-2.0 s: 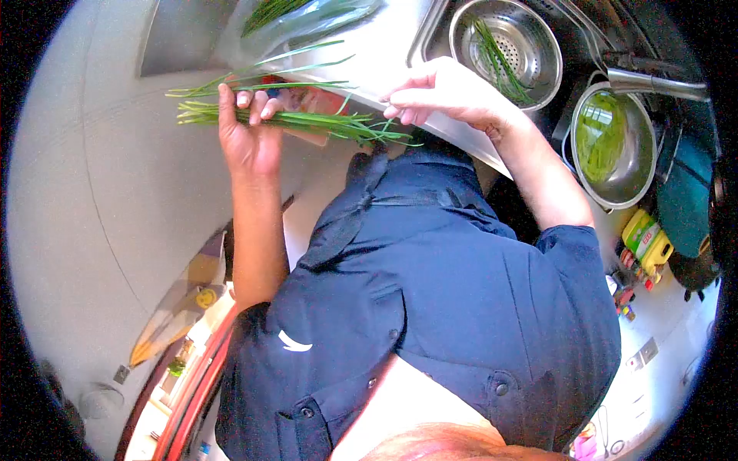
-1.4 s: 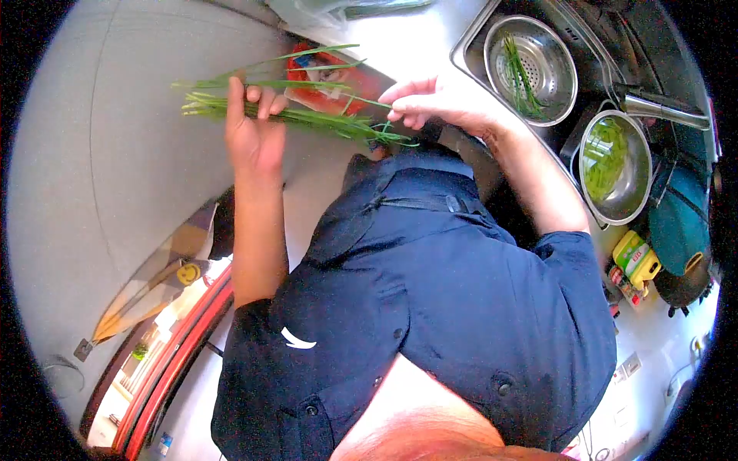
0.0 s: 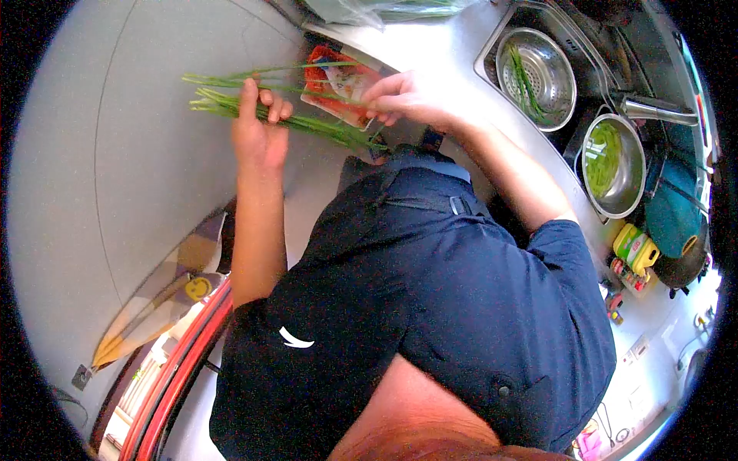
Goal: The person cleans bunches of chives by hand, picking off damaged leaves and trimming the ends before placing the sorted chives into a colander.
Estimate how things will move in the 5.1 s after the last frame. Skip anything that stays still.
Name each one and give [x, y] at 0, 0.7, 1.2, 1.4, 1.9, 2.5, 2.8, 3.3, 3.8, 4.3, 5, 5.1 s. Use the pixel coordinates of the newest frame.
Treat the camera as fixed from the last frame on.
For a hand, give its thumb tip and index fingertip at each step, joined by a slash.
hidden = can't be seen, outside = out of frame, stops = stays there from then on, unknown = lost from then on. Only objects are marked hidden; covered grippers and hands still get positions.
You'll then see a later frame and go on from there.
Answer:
bunch of green chives: [285, 119] [263, 142] [257, 169] [253, 180] [251, 170] [385, 72] [437, 63] [403, 49] [383, 66] [365, 76] [322, 65] [335, 61]
few thin chive stalks: [274, 84] [251, 106] [239, 146] [242, 158] [241, 150] [395, 25] [571, 52] hidden hidden hidden hidden hidden
few thin chive stalks: hidden hidden hidden hidden hidden hidden hidden hidden hidden [379, 37] [418, 16] [412, 25]
left hand: [246, 84]/[256, 79] [227, 113]/[235, 109] [234, 146]/[239, 147] [235, 160]/[241, 156] [238, 150]/[243, 148] [413, 59]/[412, 65] [451, 32]/[453, 29] [372, 16]/[392, 4] [369, 37]/[384, 25] [340, 39]/[356, 29] [340, 26]/[346, 22] [355, 24]/[361, 20]
right hand: [372, 105]/[362, 106] [350, 84]/[350, 80] [348, 81]/[337, 74] [347, 116]/[359, 114] [341, 97]/[343, 95] [403, 42]/[385, 48] [563, 49]/[552, 47] [501, 36]/[498, 34] [370, 20]/[374, 16] [372, 10]/[370, 14] outside outside

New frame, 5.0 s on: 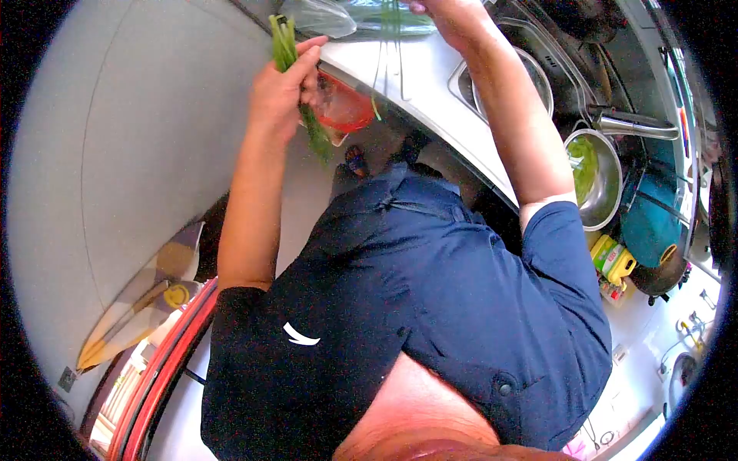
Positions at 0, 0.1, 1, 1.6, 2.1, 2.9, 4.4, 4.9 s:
bunch of green chives: [296, 86] [309, 83] [282, 87] [282, 91] [279, 90] [252, 95] [207, 148] [227, 138]
few thin chive stalks: [390, 40] [383, 49] [318, 70] [317, 69] [318, 69] [287, 70] [216, 118] [245, 108]
left hand: [315, 48]/[322, 43] [329, 47]/[336, 42] [273, 48]/[287, 45] [271, 51]/[283, 47] [269, 51]/[279, 49] [243, 55]/[252, 52] [191, 114]/[197, 111] [220, 101]/[226, 100]
right hand: outside outside [377, 74]/[359, 69] [371, 84]/[357, 81] [381, 82]/[369, 82] [391, 106]/[381, 110] [329, 110]/[333, 107] [326, 78]/[329, 80]

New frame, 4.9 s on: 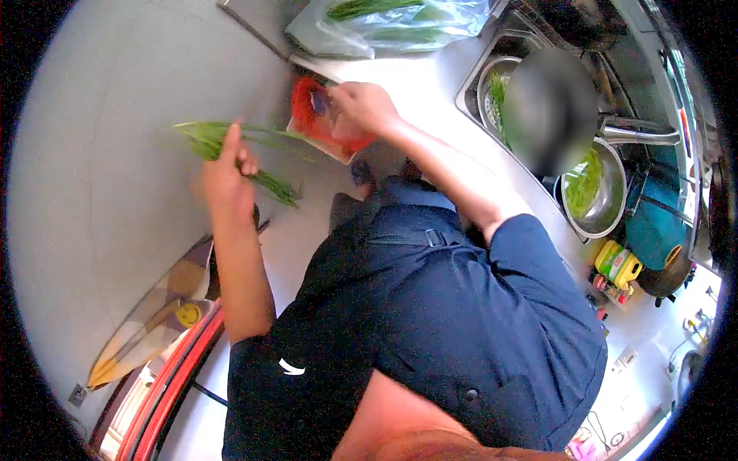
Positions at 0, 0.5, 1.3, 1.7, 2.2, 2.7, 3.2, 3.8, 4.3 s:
bunch of green chives: [240, 164] [414, 98] [370, 104] [358, 115] [407, 100] [412, 89] [383, 92] stops
few thin chive stalks: [256, 133] [510, 72] hidden hidden hidden hidden hidden hidden hidden
left hand: [231, 126]/[237, 124] [438, 69]/[432, 57] [328, 62]/[351, 40] [323, 77]/[346, 57] [378, 57]/[395, 42] [389, 52]/[408, 35] [337, 59]/[354, 38] [328, 56]/[346, 32] [332, 57]/[350, 34]
right hand: [335, 99]/[337, 100] [513, 102]/[504, 96] [414, 96]/[408, 86] [399, 130]/[397, 117] [430, 128]/[424, 114] [444, 103]/[434, 114] [475, 90]/[470, 80] [444, 142]/[439, 136] [437, 149]/[430, 146]

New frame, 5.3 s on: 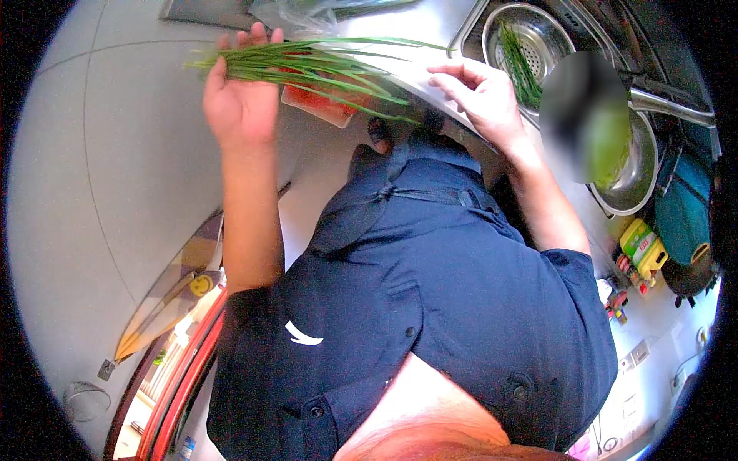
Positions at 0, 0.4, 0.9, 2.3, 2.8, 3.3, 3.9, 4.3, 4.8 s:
bunch of green chives: [294, 63] [222, 98] [200, 122] [227, 104] [173, 147] [206, 124] [268, 98] [271, 100] [276, 107]
left hand: [224, 58]/[227, 41] [157, 120]/[154, 109] [150, 145]/[146, 136] [178, 110]/[175, 97] [130, 173]/[124, 158] [172, 124]/[172, 107] [224, 79]/[248, 51] [227, 81]/[247, 55] [236, 83]/[255, 58]
right hand: [437, 81]/[432, 72] [372, 99]/[369, 92] [333, 81]/[338, 76] [312, 114]/[308, 108] [323, 97]/[317, 88] [253, 131]/[238, 82] [282, 104]/[294, 130] [287, 99]/[297, 120] [283, 87]/[279, 78]

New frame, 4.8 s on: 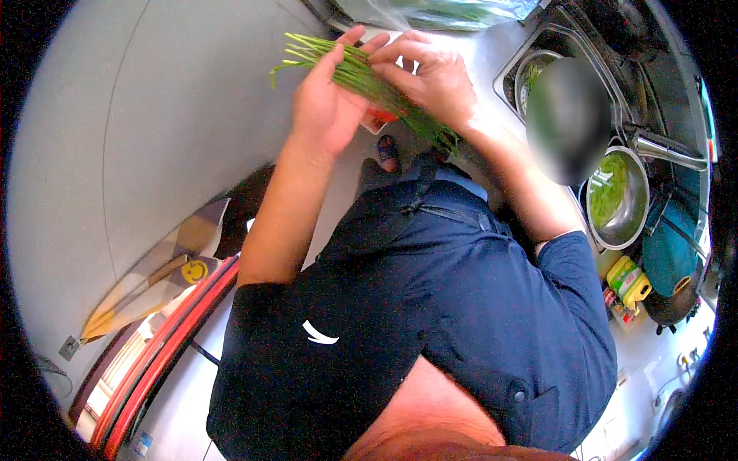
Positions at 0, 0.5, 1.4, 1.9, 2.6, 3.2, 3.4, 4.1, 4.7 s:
bunch of green chives: [369, 83] [371, 88] [334, 91] [306, 115] [324, 105] [332, 103] stops
left hand: [337, 45]/[362, 30] [347, 53]/[371, 38] [304, 70]/[326, 46] [272, 89]/[294, 65] [296, 77]/[317, 53] [314, 75]/[333, 51] [318, 74]/[334, 50] [321, 76]/[334, 51] [319, 76]/[339, 55]
right hand: [383, 67]/[380, 57] [385, 68]/[382, 58] [396, 52]/[395, 46] [358, 86]/[363, 77] [328, 63]/[329, 59] [332, 75]/[334, 64] [337, 74]/[335, 65] [334, 81]/[340, 77] [336, 77]/[340, 78]

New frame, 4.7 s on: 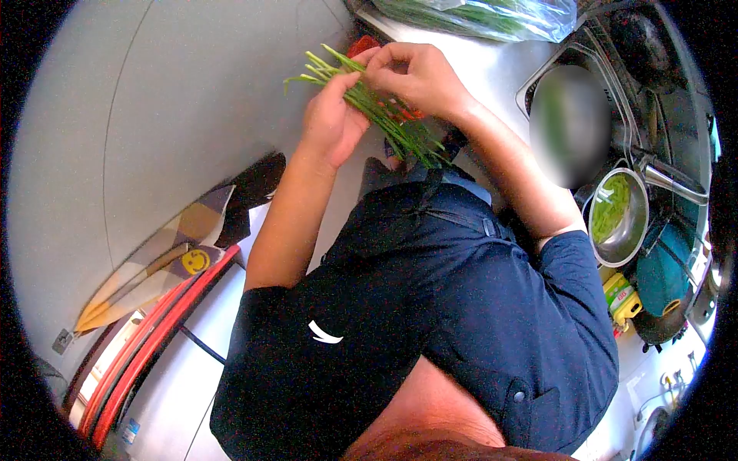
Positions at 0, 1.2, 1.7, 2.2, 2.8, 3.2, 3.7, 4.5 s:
bunch of green chives: [367, 100] [370, 102] [363, 101] [348, 108] [353, 96] [347, 106] [327, 121] [329, 119]
left hand: [356, 71]/[377, 51] [364, 64]/[380, 52] [345, 65]/[362, 53] [353, 75]/[375, 67] [377, 84]/[379, 90] [376, 85]/[387, 86] [352, 89]/[367, 88] [352, 89]/[368, 87]
right hand: [374, 75]/[376, 76] [368, 69]/[380, 66] [374, 57]/[373, 55] [387, 61]/[385, 50] [386, 54]/[388, 52] [388, 63]/[392, 47] [398, 84]/[399, 72] [388, 83]/[394, 70]

